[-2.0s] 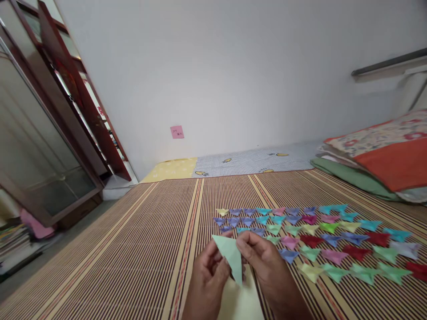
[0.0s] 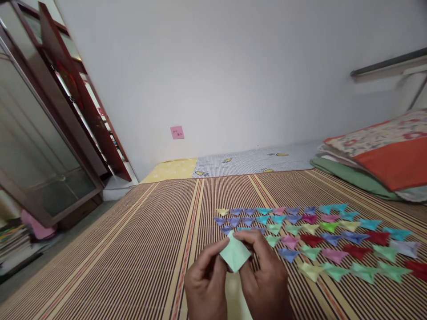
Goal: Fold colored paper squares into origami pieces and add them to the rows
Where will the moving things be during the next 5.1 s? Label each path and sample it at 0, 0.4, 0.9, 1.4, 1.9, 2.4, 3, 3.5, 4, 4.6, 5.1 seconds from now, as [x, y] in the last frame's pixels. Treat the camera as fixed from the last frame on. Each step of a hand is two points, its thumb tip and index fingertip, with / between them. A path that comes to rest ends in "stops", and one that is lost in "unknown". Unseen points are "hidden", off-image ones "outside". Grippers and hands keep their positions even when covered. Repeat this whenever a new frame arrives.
mint green origami paper: [235, 253] [233, 257] [231, 263] [225, 260] [225, 261] [226, 258] [214, 251] [220, 259] [225, 268] [232, 269] [234, 270]
left hand: [228, 250]/[229, 242] [225, 244]/[225, 238] [222, 246]/[225, 248] [217, 244]/[217, 247] [220, 244]/[221, 247] [220, 245]/[219, 253] [206, 240]/[208, 244] [218, 245]/[219, 258] [225, 250]/[223, 267] [237, 264]/[233, 276] [230, 274]/[237, 260]
right hand: [241, 249]/[235, 240] [235, 247]/[230, 245] [230, 249]/[226, 256] [233, 248]/[225, 250] [236, 250]/[222, 260] [224, 244]/[228, 257] [219, 253]/[226, 266] [221, 252]/[231, 271] [223, 248]/[230, 264] [229, 244]/[235, 258] [230, 240]/[237, 256]

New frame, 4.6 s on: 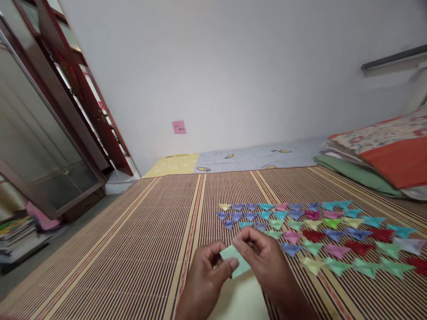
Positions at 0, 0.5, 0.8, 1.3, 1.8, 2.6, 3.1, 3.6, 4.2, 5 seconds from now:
mint green origami paper: [236, 261] [238, 262] [229, 251] [221, 247] [220, 247] [221, 249] [224, 253] stops
left hand: [241, 256]/[236, 268] [234, 266]/[241, 252] [227, 257]/[227, 245] [217, 245]/[222, 247] [217, 241]/[214, 247] [215, 239]/[215, 248] [222, 244]/[216, 249] [218, 241]/[217, 252] [221, 245]/[218, 250] [220, 241]/[220, 248]
right hand: [233, 237]/[238, 251] [234, 233]/[240, 249] [235, 232]/[233, 237] [227, 243]/[229, 256] [227, 242]/[231, 256] [230, 244]/[228, 254] [224, 246]/[226, 259] [224, 246]/[225, 257] [223, 248]/[222, 245] [227, 244]/[230, 263]

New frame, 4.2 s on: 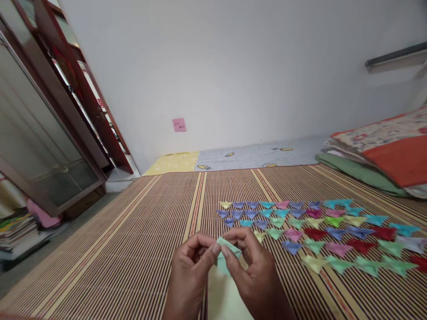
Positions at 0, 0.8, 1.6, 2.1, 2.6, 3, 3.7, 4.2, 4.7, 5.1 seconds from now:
mint green origami paper: [225, 254] [225, 252] [226, 248] [233, 253] [223, 236] [226, 228] [228, 242] [226, 243] [228, 241] [225, 239]
left hand: [223, 243]/[219, 248] [222, 239]/[222, 246] [228, 244]/[225, 242] [227, 240]/[231, 251] [233, 243]/[224, 240] [225, 238]/[222, 244] [228, 242]/[233, 237] [219, 241]/[226, 233] [229, 244]/[232, 237] [222, 238]/[223, 239]
right hand: [224, 246]/[224, 243] [228, 242]/[232, 261] [231, 236]/[229, 250] [233, 237]/[235, 247] [235, 233]/[235, 240] [236, 231]/[238, 241] [235, 243]/[227, 233] [234, 246]/[222, 251] [230, 243]/[231, 253] [233, 241]/[238, 253]

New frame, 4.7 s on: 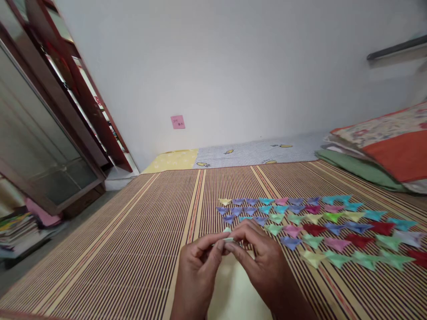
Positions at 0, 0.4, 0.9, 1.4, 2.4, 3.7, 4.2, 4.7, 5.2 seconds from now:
left hand: [228, 240]/[231, 234] [221, 235]/[222, 235] [223, 232]/[216, 243] [222, 233]/[215, 241] [229, 237]/[218, 235] [223, 233]/[224, 248] [218, 232]/[219, 244] [226, 235]/[229, 239] [226, 235]/[225, 232]
right hand: [229, 240]/[230, 249] [232, 237]/[237, 249] [233, 235]/[238, 248] [233, 235]/[237, 247] [230, 233]/[229, 244] [230, 239]/[234, 256] [233, 238]/[232, 241] [231, 244]/[226, 237] [233, 241]/[223, 232]

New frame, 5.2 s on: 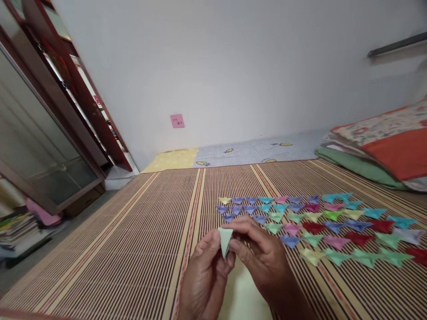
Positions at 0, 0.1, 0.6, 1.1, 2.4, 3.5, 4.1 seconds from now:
mint green origami paper: [225, 240] [226, 238] [236, 234] [229, 237] [230, 244] [230, 242] [226, 237]
left hand: [225, 234]/[224, 231] [223, 232]/[225, 234] [238, 239]/[234, 237] [229, 239]/[227, 234] [226, 231]/[239, 250] [222, 237]/[224, 239] [224, 245]/[222, 239]
right hand: [232, 240]/[222, 231] [232, 238]/[222, 230] [243, 236]/[233, 234] [240, 235]/[230, 235] [233, 232]/[228, 241] [231, 230]/[234, 234] [231, 243]/[229, 231]

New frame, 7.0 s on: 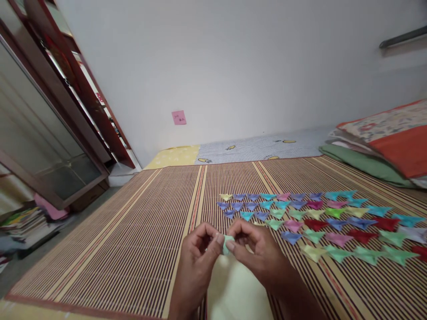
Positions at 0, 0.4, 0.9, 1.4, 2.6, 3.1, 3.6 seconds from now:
mint green origami paper: [228, 244] [223, 226] [220, 228] [219, 230] [220, 224] stops
left hand: [227, 234]/[223, 246] [223, 231]/[223, 232] [219, 231]/[223, 230] [217, 232]/[223, 229] [217, 228]/[216, 218] [220, 230]/[218, 231] [215, 227]/[212, 231]
right hand: [225, 239]/[230, 248] [226, 229]/[228, 235] [226, 231]/[224, 227] [227, 229]/[224, 235] [226, 229]/[226, 235] [226, 229]/[228, 236] [233, 221]/[231, 231]

